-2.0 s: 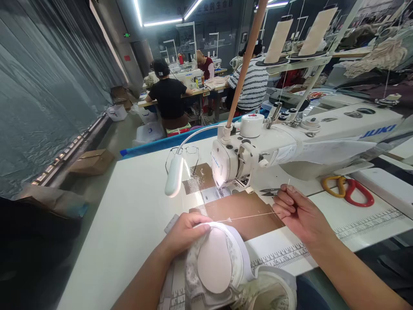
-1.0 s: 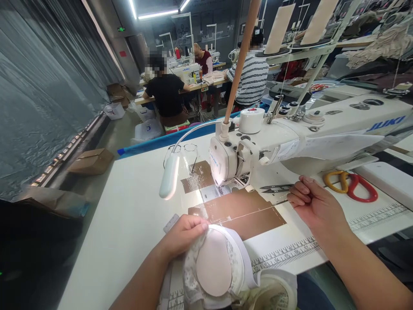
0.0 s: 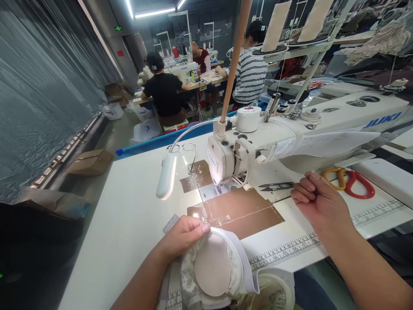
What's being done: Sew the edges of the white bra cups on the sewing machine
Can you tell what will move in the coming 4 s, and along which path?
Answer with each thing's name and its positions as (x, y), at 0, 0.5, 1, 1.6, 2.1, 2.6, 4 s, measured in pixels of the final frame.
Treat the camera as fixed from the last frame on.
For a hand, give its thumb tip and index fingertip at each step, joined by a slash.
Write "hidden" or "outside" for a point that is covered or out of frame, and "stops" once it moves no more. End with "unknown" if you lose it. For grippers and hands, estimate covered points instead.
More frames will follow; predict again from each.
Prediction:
white lace bra: (219, 269) (223, 269) (226, 262) (226, 262) (225, 265) (224, 279) (221, 275)
left hand: (209, 226)/(195, 240) (211, 240)/(214, 243) (210, 254)/(217, 245) (209, 257)/(218, 246) (210, 258)/(219, 246) (215, 252)/(221, 259) (216, 239)/(220, 245)
right hand: (304, 176)/(311, 177) (317, 187)/(323, 183) (248, 254)/(233, 254) (254, 255)/(234, 253) (255, 254)/(243, 260) (234, 241)/(244, 249) (229, 241)/(223, 246)

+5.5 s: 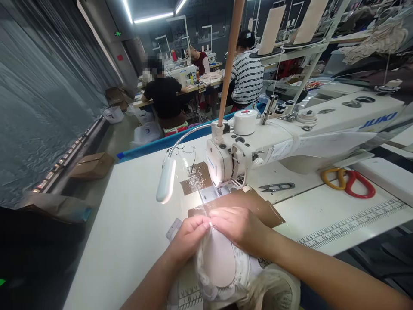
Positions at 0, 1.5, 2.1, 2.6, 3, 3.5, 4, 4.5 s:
white lace bra: (223, 265) (228, 252) (220, 254) stops
left hand: (213, 222)/(216, 231) (200, 213)/(202, 210) (201, 218)/(203, 229) (206, 219)/(214, 223) (208, 222)/(214, 221) stops
right hand: (217, 227)/(216, 232) (293, 257)/(296, 275) (217, 215)/(218, 226) (219, 218)/(212, 223) (218, 218)/(211, 224) (223, 214)/(227, 229) (218, 222)/(210, 228) (219, 217)/(224, 230)

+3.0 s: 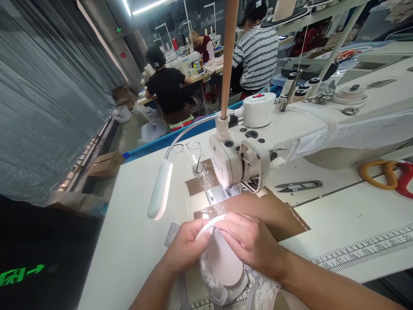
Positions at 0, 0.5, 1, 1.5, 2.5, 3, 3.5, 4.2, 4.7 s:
right hand: (226, 227)/(218, 232) (232, 221)/(237, 238) (226, 231)/(217, 237) (228, 225)/(234, 240) (228, 223)/(239, 239) (224, 229)/(219, 237) (226, 227)/(230, 244) (226, 227)/(230, 244) (226, 223)/(229, 239)

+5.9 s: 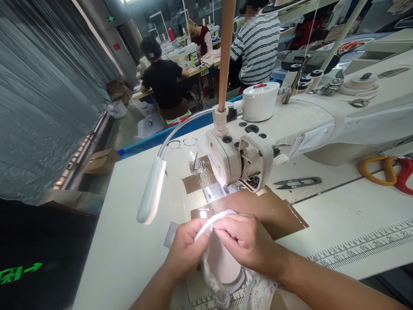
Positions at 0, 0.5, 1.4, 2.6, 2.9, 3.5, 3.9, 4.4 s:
left hand: (212, 228)/(219, 229) (212, 227)/(220, 226) (212, 230)/(221, 227) (213, 230)/(222, 226) (213, 230)/(222, 226) (211, 227)/(221, 226) (208, 224)/(218, 217) (208, 223)/(217, 218)
right hand: (223, 227)/(222, 240) (225, 222)/(229, 238) (222, 227)/(225, 242) (222, 225)/(228, 242) (225, 222)/(229, 238) (224, 222)/(230, 238) (228, 219)/(218, 223) (227, 220)/(225, 232)

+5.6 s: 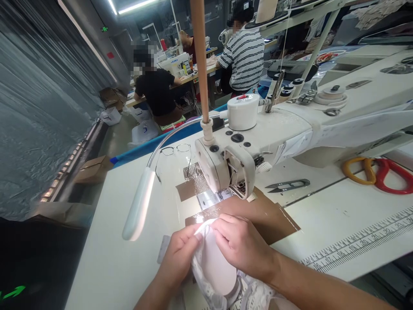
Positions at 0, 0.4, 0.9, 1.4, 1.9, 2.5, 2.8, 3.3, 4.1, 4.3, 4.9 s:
left hand: (205, 232)/(213, 228) (205, 231)/(214, 226) (206, 232)/(214, 228) (206, 232)/(215, 229) (205, 235)/(215, 230) (204, 233)/(214, 227) (204, 235)/(215, 229) (205, 234)/(214, 227) (205, 234)/(214, 229) (204, 233)/(213, 229) (199, 236)/(208, 235)
right hand: (224, 230)/(226, 243) (225, 230)/(230, 245) (224, 231)/(228, 243) (222, 230)/(227, 247) (218, 230)/(227, 246) (218, 231)/(228, 246) (216, 231)/(228, 244) (218, 231)/(228, 246) (217, 232)/(228, 247) (220, 229)/(229, 242) (216, 221)/(226, 233)

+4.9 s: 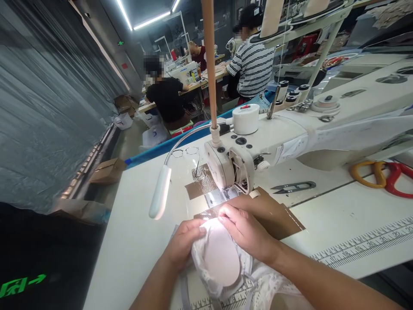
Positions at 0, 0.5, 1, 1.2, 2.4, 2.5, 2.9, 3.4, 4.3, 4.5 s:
white lace bra: (225, 263) (229, 258) (233, 262) (232, 261) (233, 263) (233, 263) (232, 262) (227, 259) (225, 263) (226, 265)
left hand: (207, 229)/(215, 229) (206, 246)/(203, 263) unknown
right hand: (223, 216)/(232, 226) (230, 213)/(234, 223) (231, 214)/(235, 225) (229, 215)/(234, 225) (227, 214)/(234, 224) (227, 215)/(233, 224) (228, 214)/(234, 224) (228, 215)/(231, 225) (222, 226)/(217, 235) (223, 224)/(228, 237)

